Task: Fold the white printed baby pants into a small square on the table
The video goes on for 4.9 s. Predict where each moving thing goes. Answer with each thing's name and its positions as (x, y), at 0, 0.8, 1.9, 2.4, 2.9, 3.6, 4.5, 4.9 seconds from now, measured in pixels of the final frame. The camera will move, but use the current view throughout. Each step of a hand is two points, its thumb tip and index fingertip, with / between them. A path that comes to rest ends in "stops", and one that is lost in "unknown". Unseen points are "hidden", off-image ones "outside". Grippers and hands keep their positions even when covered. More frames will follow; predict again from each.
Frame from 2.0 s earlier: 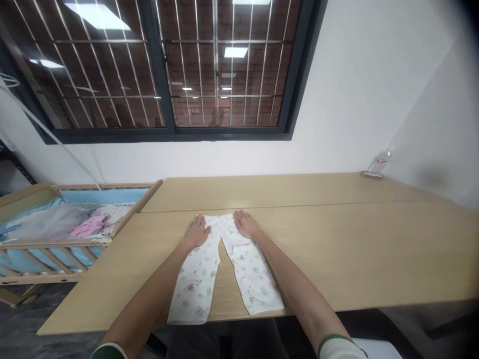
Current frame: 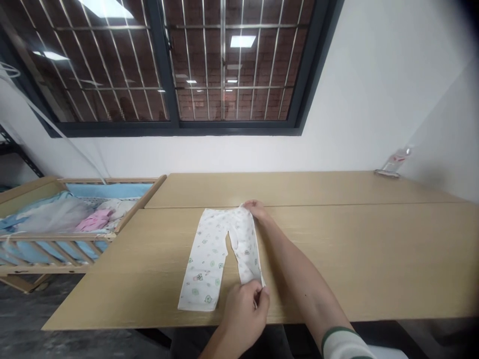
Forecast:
white printed baby pants: (223, 251) (205, 260) (204, 255) (204, 258) (215, 259) (222, 252) (229, 245) (227, 240)
left hand: (265, 287)/(261, 306) (194, 298)/(189, 325) unknown
right hand: (242, 205)/(245, 205) (206, 207)/(203, 203) (181, 306)/(167, 286) (199, 235)/(197, 224) (211, 221)/(206, 214) (223, 261)/(218, 261) (240, 235)/(236, 227) (234, 217)/(232, 216)

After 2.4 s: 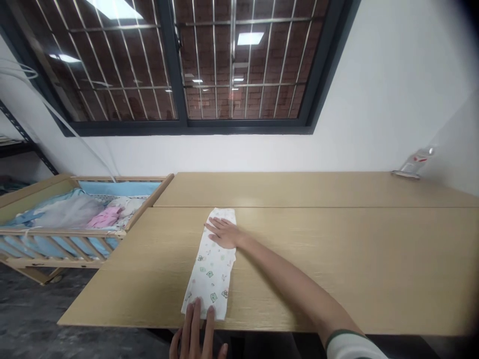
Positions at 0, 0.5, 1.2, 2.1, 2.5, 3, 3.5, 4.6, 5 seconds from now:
white printed baby pants: (213, 259) (223, 260) (233, 254) (241, 248) (237, 241) (237, 237) (236, 242) (237, 229) (235, 225)
right hand: (208, 235)/(205, 224) (220, 222)/(214, 214) (235, 264)/(229, 264) (253, 238)/(248, 229) (243, 219)/(241, 217) (221, 255)/(210, 242) (229, 230)/(223, 218) (248, 233)/(242, 231) (246, 219)/(248, 216)

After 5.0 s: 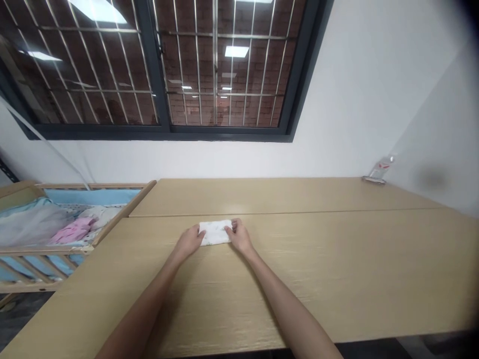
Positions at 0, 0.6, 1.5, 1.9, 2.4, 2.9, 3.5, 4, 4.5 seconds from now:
white printed baby pants: (216, 232) (216, 229) (216, 231) (217, 231) (216, 235) (216, 250) stops
left hand: (205, 229)/(203, 233) (222, 238)/(217, 220) (217, 247)/(214, 228) (212, 240)/(215, 227) (207, 227)/(208, 232) (211, 246)/(207, 235) (223, 277)/(218, 258) (224, 278)/(220, 263) (225, 276)/(220, 259)
right hand: (226, 226)/(229, 223) (214, 239)/(210, 222) (223, 246)/(221, 224) (229, 240)/(221, 225) (222, 229)/(227, 217) (220, 232)/(224, 230) (216, 239)/(213, 226) (206, 258)/(195, 248) (211, 237)/(207, 226)

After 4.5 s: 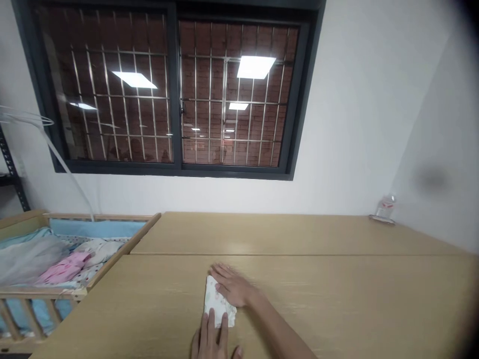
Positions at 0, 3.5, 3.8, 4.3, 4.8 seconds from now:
white printed baby pants: (219, 300) outside outside (222, 356) (217, 339)
left hand: (229, 340)/(224, 315) outside (165, 275)/(167, 275) (202, 300)/(200, 287) (206, 287)/(199, 272)
right hand: (215, 284)/(210, 270) outside (247, 268)/(241, 264) (247, 290)/(241, 285) (243, 282)/(237, 278)

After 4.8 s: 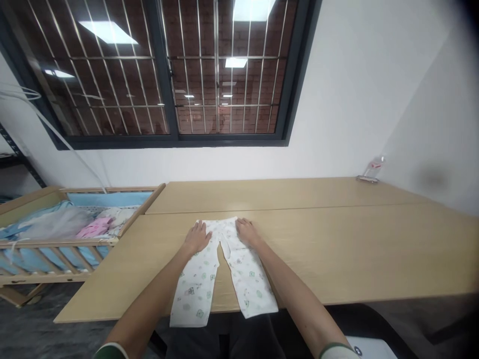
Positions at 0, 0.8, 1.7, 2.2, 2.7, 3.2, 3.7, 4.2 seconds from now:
white printed baby pants: (221, 261) (219, 248) (208, 247) (201, 255) (199, 255) (200, 250) (200, 253) (206, 255)
left hand: (210, 231)/(204, 223) (263, 268)/(253, 267) (225, 263)/(224, 282) (185, 281)/(183, 298) (178, 290)/(179, 281) (203, 311)/(201, 297) (204, 311)/(204, 290) (216, 313)/(212, 290)
right hand: (239, 227)/(235, 225) (238, 209)/(238, 211) (219, 201)/(223, 199) (202, 210)/(201, 206) (196, 208)/(197, 208) (180, 299)/(163, 287) (193, 243)/(189, 231) (203, 224)/(198, 217)

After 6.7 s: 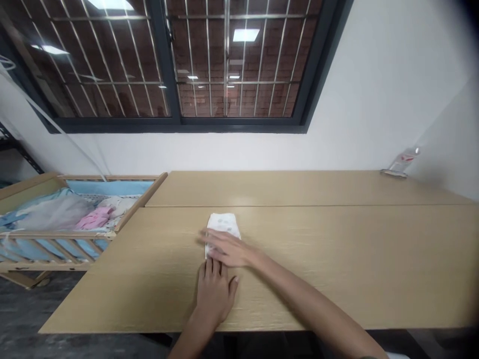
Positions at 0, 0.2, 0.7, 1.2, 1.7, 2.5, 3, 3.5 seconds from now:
white printed baby pants: (223, 235) (223, 236) (222, 239) (225, 236) (225, 226) (222, 224) stops
left hand: (233, 275)/(225, 259) (230, 274)/(225, 260) (225, 272)/(224, 256) (211, 252)/(213, 253) (218, 233)/(218, 230) (210, 219)/(207, 218) (232, 234)/(222, 215) (225, 228)/(216, 213)
right hand: (211, 251)/(202, 235) (211, 255)/(200, 245) (218, 229)/(213, 217) (237, 261)/(226, 237) (234, 229)/(231, 228) (233, 217)/(238, 209) (221, 229)/(219, 214) (221, 227)/(224, 213)

